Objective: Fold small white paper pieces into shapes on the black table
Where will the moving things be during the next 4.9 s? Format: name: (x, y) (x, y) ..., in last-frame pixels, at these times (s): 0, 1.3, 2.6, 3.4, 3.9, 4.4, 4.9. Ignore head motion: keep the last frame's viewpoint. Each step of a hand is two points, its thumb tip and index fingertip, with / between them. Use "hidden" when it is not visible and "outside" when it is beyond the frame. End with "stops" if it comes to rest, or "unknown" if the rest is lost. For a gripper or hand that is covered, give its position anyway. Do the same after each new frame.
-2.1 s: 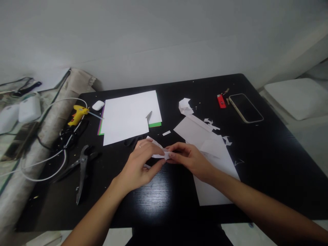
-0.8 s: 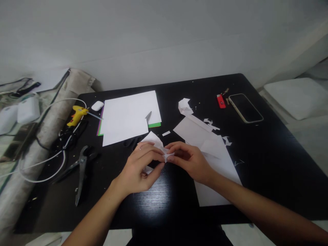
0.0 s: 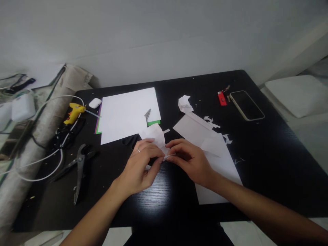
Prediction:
creased white paper piece: (156, 140) (153, 140) (163, 133) (172, 132) (172, 133) (174, 136) (174, 138)
left hand: (159, 159)/(165, 158) (160, 160)/(166, 159) (166, 159)/(166, 156) (165, 156)/(168, 154) stops
right hand: (167, 158)/(169, 156) (167, 158)/(166, 155) (173, 153)/(172, 153) (175, 151)/(173, 153) (173, 151)/(171, 153) (171, 152)/(171, 154) (170, 154)/(170, 154)

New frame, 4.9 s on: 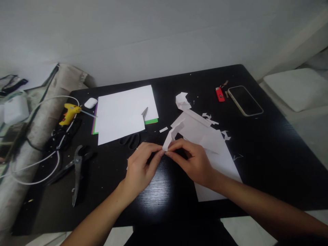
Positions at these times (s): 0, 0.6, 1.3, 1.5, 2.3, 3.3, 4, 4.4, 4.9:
left hand: (162, 153)/(165, 151) (161, 152)/(163, 153) (162, 153)/(162, 155) (162, 153)/(163, 155) (162, 154)/(165, 152) (163, 154)/(165, 153) (162, 154)/(164, 153) (161, 154)/(163, 154) (158, 147)/(157, 150)
right hand: (168, 153)/(168, 153) (167, 152)/(171, 148) (168, 152)/(171, 147) (169, 152)/(173, 146) (169, 153)/(173, 147) (169, 152)/(175, 149) (169, 151)/(175, 148) (167, 152)/(173, 146) (179, 144)/(183, 136)

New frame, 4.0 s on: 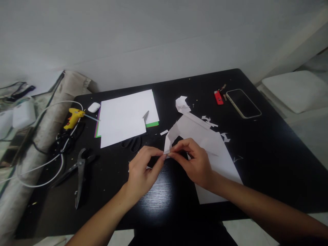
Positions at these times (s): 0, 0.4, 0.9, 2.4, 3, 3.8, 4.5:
left hand: (163, 157)/(164, 156) (162, 156)/(163, 156) (159, 149)/(158, 152) (162, 157)/(164, 156) (163, 155)/(164, 154) (156, 147)/(156, 149) (161, 148)/(159, 150)
right hand: (170, 153)/(175, 150) (168, 154)/(173, 148) (179, 146)/(183, 139) (166, 156)/(171, 159) (166, 154)/(168, 153) (165, 160)/(178, 163) (164, 156)/(164, 154)

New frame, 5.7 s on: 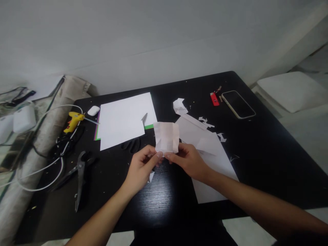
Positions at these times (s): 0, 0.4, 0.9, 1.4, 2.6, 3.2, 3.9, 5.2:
creased white paper piece: (167, 138) (169, 140) (167, 142) (167, 143) (162, 141) (163, 139) (165, 142) (166, 146)
left hand: (163, 152)/(162, 158) (162, 152)/(161, 158) (163, 154)/(162, 155) (162, 152)/(160, 158) (162, 151)/(161, 156) (165, 150)/(160, 156) (161, 148)/(160, 149) (164, 149)/(161, 148)
right hand: (164, 154)/(167, 157) (164, 155)/(166, 156) (164, 155)/(166, 156) (163, 155)/(167, 158) (165, 149)/(167, 159) (164, 148)/(168, 156) (165, 149)/(168, 151) (166, 156)/(166, 149)

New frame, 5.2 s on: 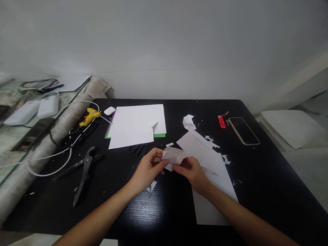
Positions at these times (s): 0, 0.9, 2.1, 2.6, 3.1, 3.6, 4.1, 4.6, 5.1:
creased white paper piece: (173, 156) (158, 171) (164, 158) (168, 153) (177, 152) (174, 166) (171, 166) (169, 163) (174, 178)
left hand: (171, 159)/(167, 158) (168, 165)/(168, 155) (166, 168)/(170, 155) (168, 162)/(165, 154) (167, 159)/(164, 154) (168, 160)/(167, 155) (165, 157)/(165, 158) (157, 152)/(160, 155) (165, 163)/(170, 166)
right hand: (172, 166)/(172, 159) (171, 169)/(172, 157) (174, 159)/(179, 157) (172, 165)/(173, 156) (172, 166)/(171, 156) (173, 162)/(176, 160) (175, 159)/(174, 158) (183, 157)/(180, 160) (169, 166)/(169, 165)

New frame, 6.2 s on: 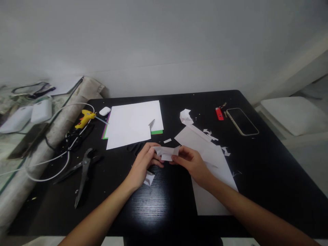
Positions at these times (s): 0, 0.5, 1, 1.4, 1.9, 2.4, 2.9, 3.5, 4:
creased white paper piece: (167, 153) (171, 144) (170, 147) (177, 144) (176, 152) (177, 152) (180, 151) (180, 151) (163, 160)
left hand: (155, 147)/(161, 149) (162, 156)/(157, 158) (161, 155)/(165, 158) (165, 155)/(159, 152) (166, 156)/(161, 157) (164, 156)/(161, 156) (163, 155)/(159, 156) (163, 154)/(159, 155) (167, 159)/(160, 155)
right hand: (171, 157)/(173, 156) (174, 153)/(173, 155) (171, 157)/(174, 158) (172, 156)/(170, 153) (170, 164)/(167, 159) (171, 161)/(170, 158) (173, 160)/(173, 160) (173, 161)/(172, 157) (169, 172)/(172, 160)

